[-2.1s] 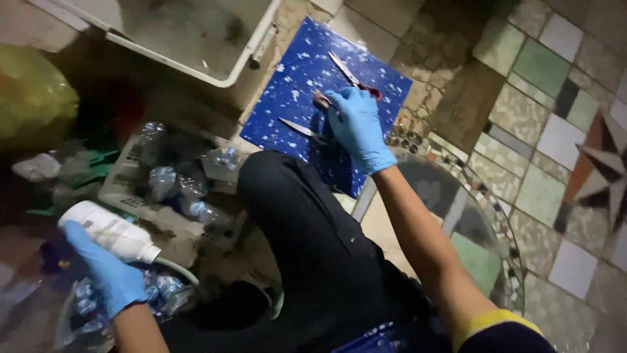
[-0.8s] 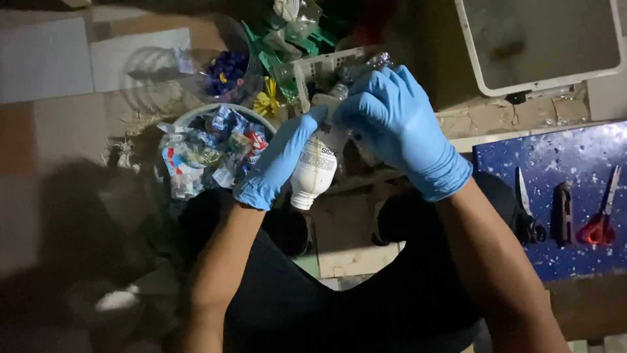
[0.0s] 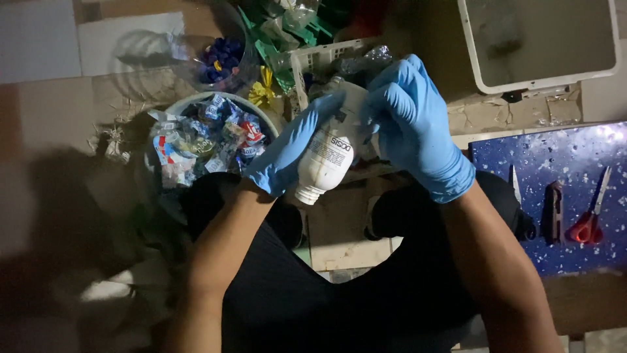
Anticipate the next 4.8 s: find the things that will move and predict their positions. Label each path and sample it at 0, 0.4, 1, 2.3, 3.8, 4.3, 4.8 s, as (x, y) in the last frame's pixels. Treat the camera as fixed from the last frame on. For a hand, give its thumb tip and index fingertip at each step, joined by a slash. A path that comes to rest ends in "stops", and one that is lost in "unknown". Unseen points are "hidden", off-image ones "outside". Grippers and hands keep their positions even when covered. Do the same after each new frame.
white plastic bottle: (331, 147) (322, 117) (325, 119) (317, 108) (321, 102) (303, 80) (324, 92)
white bottle label: (341, 132) (327, 112) (333, 119) (328, 95) (340, 98) (318, 80) (339, 87)
left hand: (335, 99)/(364, 98) (309, 106)/(312, 76) (335, 106)/(322, 73) (318, 74)/(317, 57) (297, 82)/(308, 62) (288, 55)/(299, 59) (314, 82)/(318, 62)
right hand: (383, 98)/(369, 115) (382, 72)/(383, 88) (339, 92)/(347, 119) (326, 95)/(331, 122) (352, 83)/(353, 109) (385, 61)/(359, 82) (327, 96)/(321, 108)

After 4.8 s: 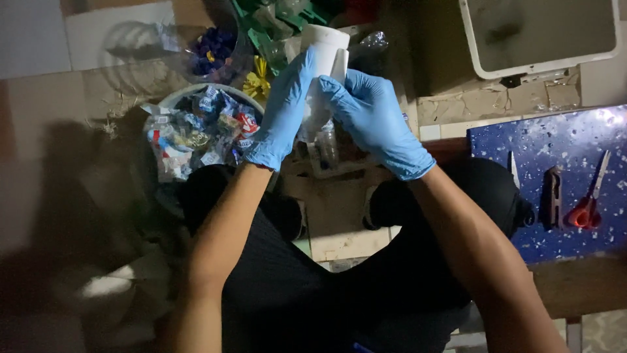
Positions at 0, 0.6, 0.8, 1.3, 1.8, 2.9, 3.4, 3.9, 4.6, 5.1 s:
white plastic bottle: (319, 80) (323, 87) (323, 85) (316, 85) (304, 78) (333, 89) (327, 96) (312, 90) (329, 86) (331, 92)
white bottle label: (335, 75) (347, 78) (354, 68) (337, 78) (326, 82) (354, 91) (361, 89) (361, 81) (353, 84) (347, 90)
left hand: (309, 70)/(313, 49) (298, 66)/(331, 61) (312, 60)/(323, 49) (324, 64)/(302, 43) (311, 58)/(287, 41) (346, 88)/(319, 69) (312, 74)/(321, 72) (293, 60)/(313, 52) (323, 71)/(330, 54) (346, 83)/(341, 57)
right hand: (322, 83)/(317, 96) (348, 69)/(359, 93) (343, 74)/(356, 101) (339, 75)/(328, 97) (329, 91)/(332, 67) (367, 44)/(348, 86) (385, 32)/(363, 55) (437, 13)/(362, 54) (361, 38)/(356, 64) (360, 46)/(382, 83)

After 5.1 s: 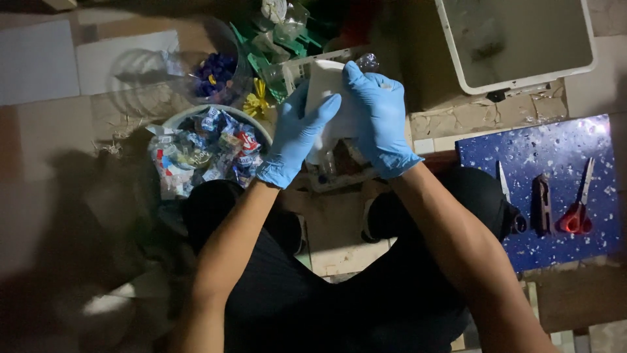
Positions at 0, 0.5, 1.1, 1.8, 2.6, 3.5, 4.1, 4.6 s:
white plastic bottle: (323, 110) (318, 125) (323, 100) (296, 91) (318, 104) (311, 123) (312, 124) (323, 116)
white bottle label: (338, 108) (349, 130) (369, 100) (331, 86) (332, 104) (322, 115) (329, 114) (339, 108)
left hand: (337, 101)/(332, 79) (312, 130)/(311, 107) (306, 91)/(326, 78) (283, 87)/(305, 67) (344, 91)/(305, 69) (308, 91)/(316, 73) (300, 79)/(330, 76) (312, 77)/(336, 80)
right hand: (348, 68)/(369, 101) (373, 86)/(377, 106) (403, 54)/(390, 38) (436, 22)/(432, 44) (325, 98)/(339, 107) (322, 93)/(328, 118) (333, 87)/(339, 105) (336, 82)/(351, 107)

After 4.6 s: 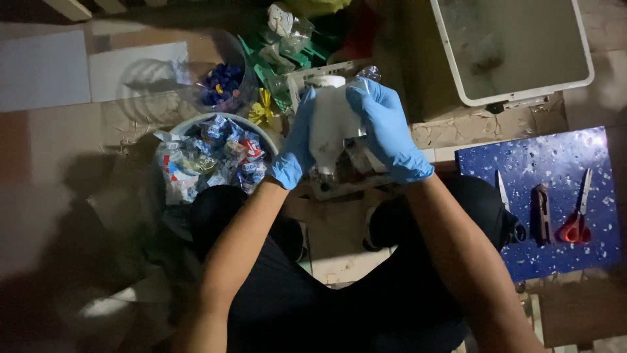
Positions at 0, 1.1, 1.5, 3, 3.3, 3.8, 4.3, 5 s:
white plastic bottle: (327, 124) (308, 101) (282, 85) (325, 118) (303, 109) (314, 126) (330, 125) (312, 106)
white bottle label: (343, 116) (340, 106) (303, 87) (340, 116) (391, 101) (366, 110) (363, 118) (344, 83)
left hand: (317, 86)/(340, 89) (300, 96)/(289, 77) (271, 80)/(282, 69) (304, 97)/(326, 87) (286, 85)/(321, 90) (299, 115)/(334, 111) (328, 123)/(340, 110) (300, 103)/(320, 96)
right hand: (341, 91)/(355, 115) (339, 92)/(347, 77) (388, 72)/(388, 34) (338, 77)/(343, 109) (412, 39)/(418, 82) (392, 55)/(377, 71) (376, 63)/(372, 53) (393, 53)/(385, 47)

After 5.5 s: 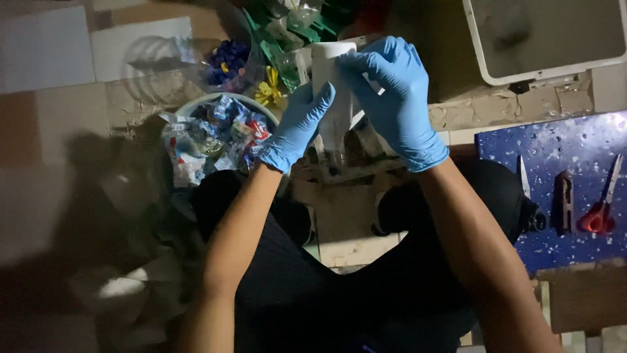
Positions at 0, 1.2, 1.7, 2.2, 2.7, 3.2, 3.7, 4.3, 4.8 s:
white plastic bottle: (333, 96) (284, 66) (238, 76) (216, 71) (246, 81) (303, 47) (331, 43) (336, 42) (396, 9)
white bottle label: (361, 93) (321, 44) (285, 60) (235, 92) (209, 129) (207, 145) (230, 163) (242, 109) (242, 109)
left hand: (331, 85)/(340, 87) (266, 67)/(273, 48) (209, 95)/(221, 66) (206, 85)/(221, 77) (215, 130)/(210, 142) (201, 136)/(198, 141) (215, 147)/(206, 130) (206, 137)/(196, 138) (241, 125)/(233, 112)
right hand: (346, 63)/(343, 62) (290, 118)/(306, 87) (258, 112)/(259, 114) (257, 99)/(241, 111) (265, 91)/(254, 97) (316, 54)/(292, 71) (345, 47)/(316, 46) (351, 41)/(324, 38) (407, 16)/(382, 10)

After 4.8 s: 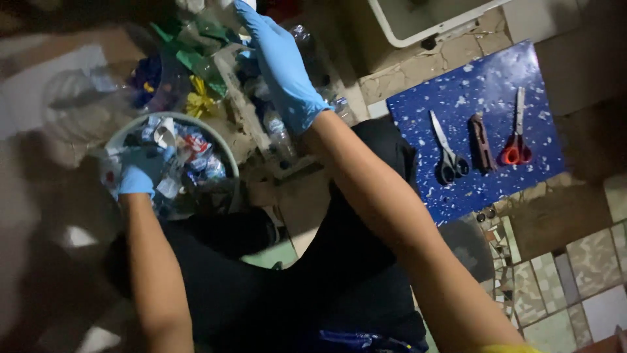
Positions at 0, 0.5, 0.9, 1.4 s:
white plastic bottle: (233, 10) outside outside outside
left hand: (167, 147)/(157, 136) (189, 134)/(180, 143) (238, 132)/(236, 138) (328, 76)/(319, 82)
right hand: (249, 14)/(235, 10) outside outside outside

